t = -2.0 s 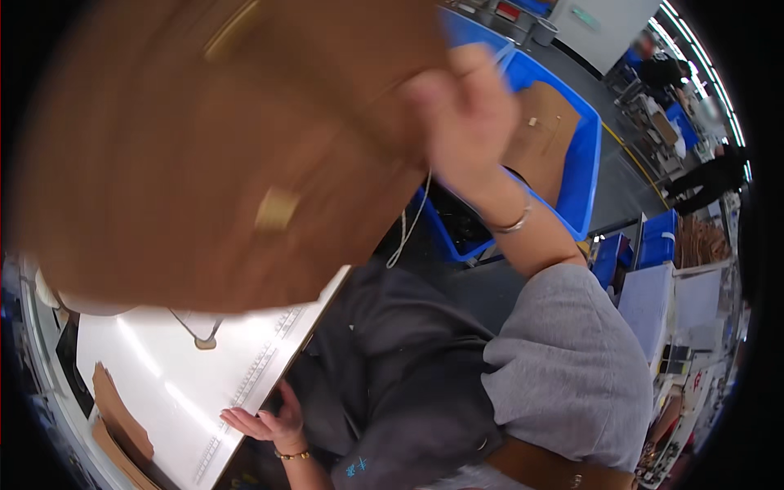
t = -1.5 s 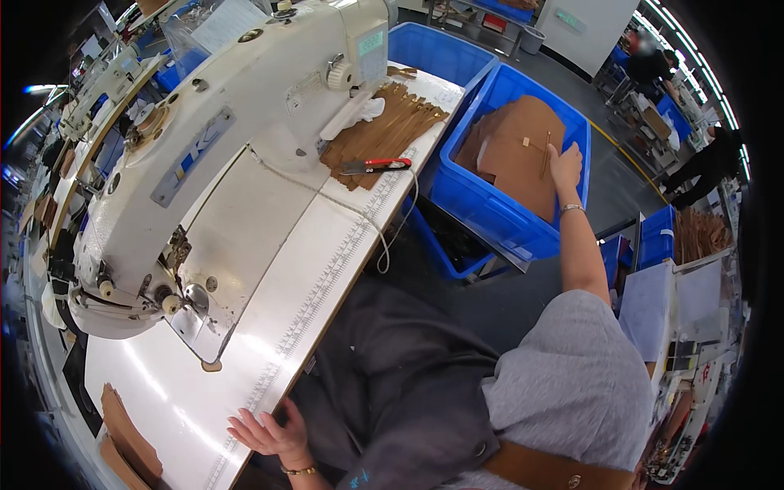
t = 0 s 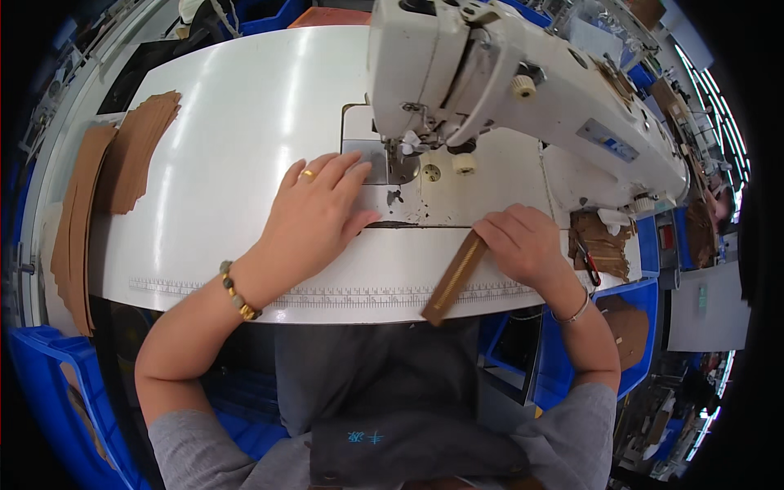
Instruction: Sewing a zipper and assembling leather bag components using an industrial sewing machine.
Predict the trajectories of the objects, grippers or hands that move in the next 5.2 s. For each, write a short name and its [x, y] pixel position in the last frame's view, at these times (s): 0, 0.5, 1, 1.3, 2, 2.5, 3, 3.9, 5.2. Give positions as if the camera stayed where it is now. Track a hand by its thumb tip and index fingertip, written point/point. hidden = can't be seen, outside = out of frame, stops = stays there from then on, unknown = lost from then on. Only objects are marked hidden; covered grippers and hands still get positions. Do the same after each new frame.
brown zipper with gold teeth: [457, 276] [412, 212] [410, 203] [406, 296] [393, 293] [400, 296] [418, 305] [430, 253] [437, 260]
brown rectangular pocket lining: [137, 153] [137, 153] [137, 153] [137, 153] [154, 152] [306, 257] [327, 263] [403, 259] [429, 252]
left hand: [372, 214]/[363, 165] [382, 215]/[369, 171] [371, 189]/[356, 138] [234, 160]/[230, 150] [145, 141]/[157, 135] [276, 285]/[266, 256] [289, 301]/[281, 250] [360, 224]/[356, 211] [375, 260]/[402, 223]
right hand: [492, 232]/[484, 223] [441, 180]/[426, 166] [457, 192]/[451, 174] [430, 255]/[422, 246] [425, 256]/[418, 249] [417, 267]/[410, 255] [419, 270]/[427, 266] [428, 223]/[410, 201] [433, 226]/[415, 203]

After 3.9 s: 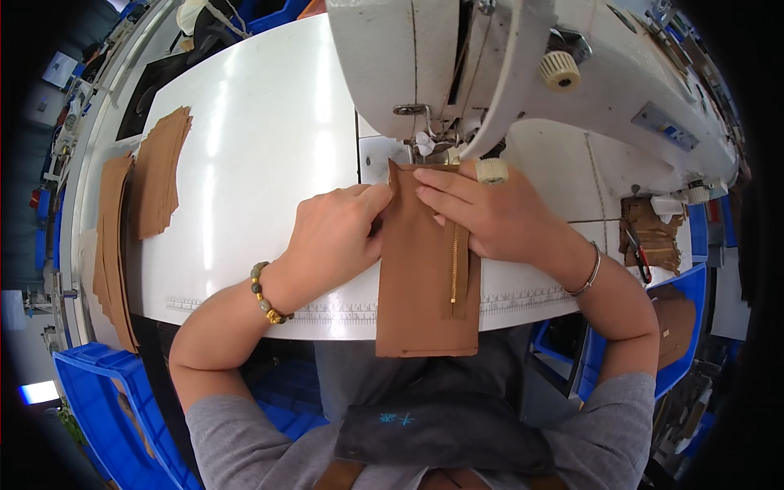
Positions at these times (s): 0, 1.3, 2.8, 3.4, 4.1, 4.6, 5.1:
brown zipper with gold teeth: [456, 251] [462, 260] [442, 245] [435, 249] [429, 264] [425, 267] [412, 260]
brown rectangular pocket lining: [425, 260] [452, 253] stops
left hand: [378, 224]/[372, 211] [396, 261]/[421, 222] [409, 264]/[415, 196] [405, 264]/[417, 187] [401, 256]/[413, 201] [401, 250]/[405, 214] [404, 227]/[412, 200]
right hand: [452, 217]/[429, 195] [456, 221]/[433, 198] [447, 240]/[435, 221] [439, 238]/[426, 219] [443, 256]/[438, 243] [437, 233]/[429, 209] [444, 259]/[447, 212]

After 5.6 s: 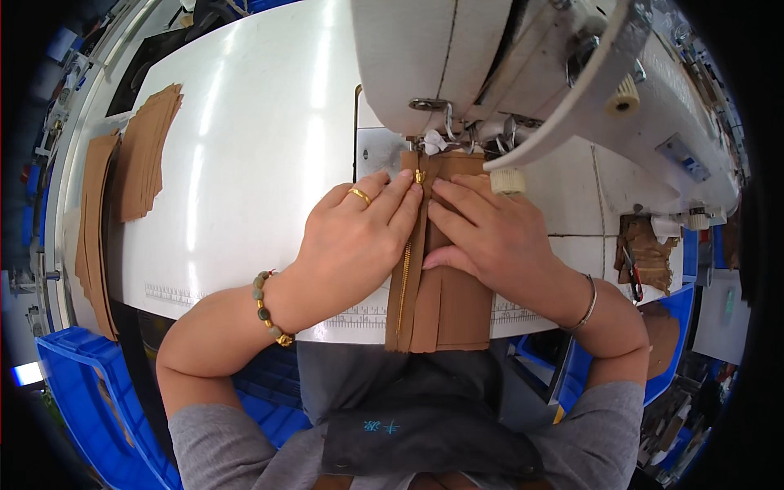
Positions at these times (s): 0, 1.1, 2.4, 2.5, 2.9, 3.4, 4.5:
brown zipper with gold teeth: [407, 257] [413, 265] [417, 258] [420, 257] [421, 249] [421, 245] [429, 241]
brown rectangular pocket lining: [451, 257] [446, 261] [447, 259] [448, 259] [453, 253] [455, 250] [463, 242]
left hand: [392, 225]/[410, 189] [398, 235]/[412, 193] [390, 232]/[416, 186] [392, 232]/[418, 186] [398, 223]/[424, 174] [398, 229]/[423, 190] [403, 302]/[426, 260]
right hand: [433, 269]/[435, 207] [432, 275]/[438, 217] [430, 280]/[428, 178] [432, 278]/[433, 175] [431, 267]/[436, 164] [444, 268]/[450, 198] [433, 347]/[431, 338]

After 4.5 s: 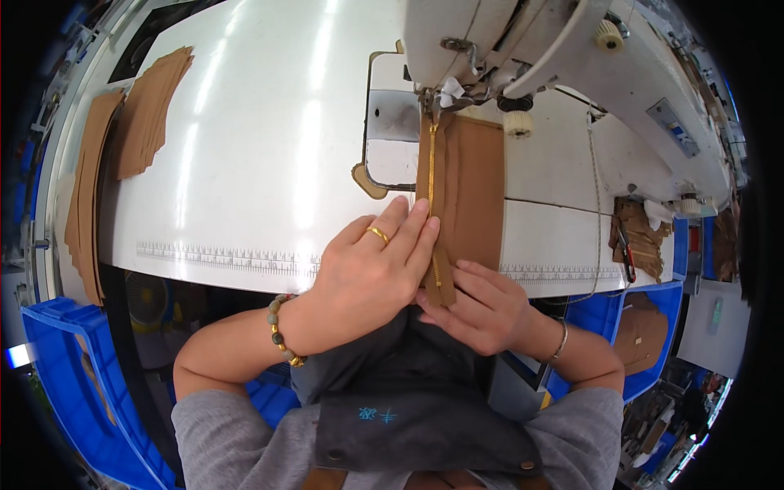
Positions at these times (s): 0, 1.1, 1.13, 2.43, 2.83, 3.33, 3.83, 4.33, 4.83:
brown rectangular pocket lining: [466, 205] [462, 219] [463, 219] [459, 215] [461, 213] [460, 214] [456, 211] stops
brown leather panel with zipper slot: [88, 194] [88, 194] [88, 194] [88, 194] [88, 194] [88, 194] [90, 181] [44, 170] [301, 246]
left hand: [404, 262]/[430, 219] [405, 265]/[432, 225] [404, 265]/[432, 225] [413, 304]/[418, 295] [418, 302]/[423, 297] [316, 290]/[311, 261] [95, 211]/[88, 209] [23, 188]/[22, 178] [306, 337]/[349, 240]
right hand: [433, 311]/[431, 301] [430, 214]/[432, 159] [430, 214]/[433, 159] [425, 238]/[428, 154] [427, 240]/[425, 156] [430, 248]/[427, 157] [433, 240]/[433, 152] [429, 239]/[433, 151] [420, 237]/[426, 153]

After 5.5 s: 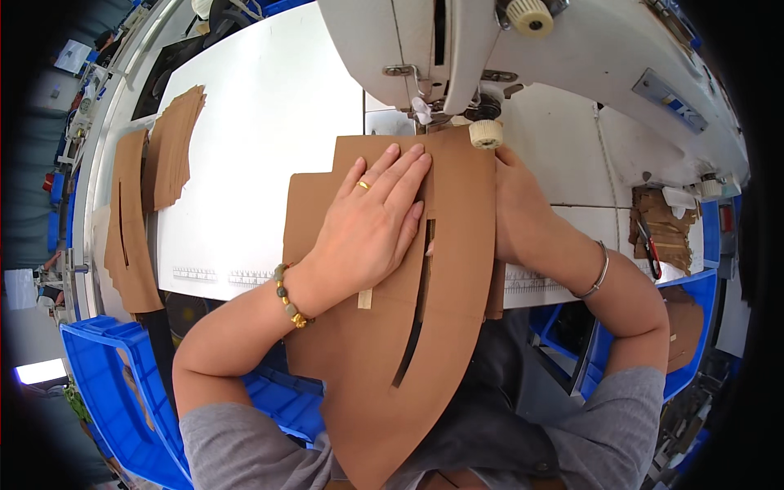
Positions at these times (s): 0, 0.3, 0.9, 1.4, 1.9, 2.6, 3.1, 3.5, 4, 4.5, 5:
brown zipper with gold teeth: [430, 233] [432, 232] [430, 214] [433, 212] [436, 214] stops
brown rectangular pocket lining: [496, 288] [498, 289] [503, 289] hidden hidden hidden hidden hidden hidden [505, 266] [508, 267]
brown leather panel with zipper slot: [398, 282] [398, 280] [396, 242] [394, 228] stops
left hand: [410, 208]/[423, 155] [410, 198]/[425, 148] [404, 148]/[403, 119] [401, 168]/[398, 133] [405, 190]/[411, 145] [403, 189]/[420, 151] [402, 182]/[420, 150] [407, 178]/[419, 155] [419, 194]/[419, 157] [425, 200]/[421, 152] [425, 198]/[422, 150]
right hand: [452, 217]/[438, 178] [455, 216]/[443, 176] [456, 221]/[430, 174] [454, 215]/[426, 171] [456, 214]/[431, 176] [450, 227]/[433, 175] [450, 235]/[436, 176] [458, 217]/[434, 175] [505, 163]/[513, 152] [447, 218]/[442, 148] [448, 214]/[445, 150]

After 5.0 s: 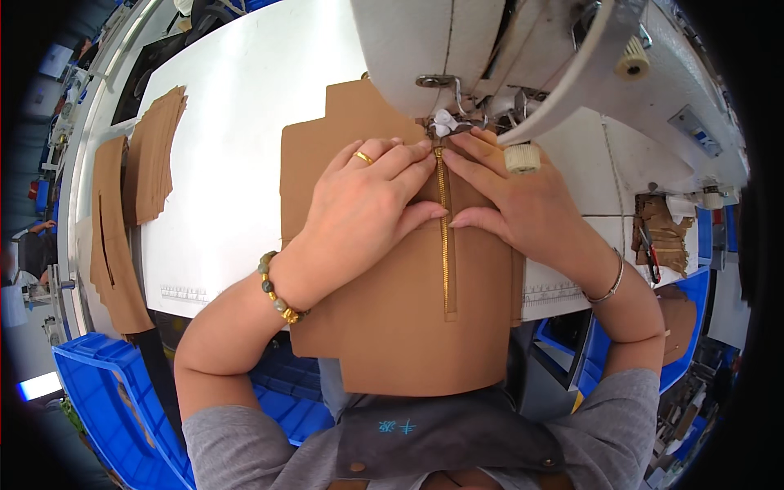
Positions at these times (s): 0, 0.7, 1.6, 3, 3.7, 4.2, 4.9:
brown zipper with gold teeth: [445, 229] [444, 231] [443, 225] [445, 230] [445, 223] [445, 213] [444, 211]
brown rectangular pocket lining: [517, 279] [517, 281] [517, 259] [518, 282] [519, 278] stops
left hand: [431, 209]/[428, 157] [428, 212]/[426, 157] [430, 213]/[424, 155] [432, 212]/[427, 156] [432, 206]/[427, 150] [433, 198]/[424, 145] [431, 235]/[429, 167]
right hand: [454, 225]/[451, 157] [454, 226]/[454, 162] [530, 108]/[522, 104] [453, 214]/[447, 167] [454, 207]/[448, 161] [454, 198]/[446, 151] [452, 212]/[448, 170]

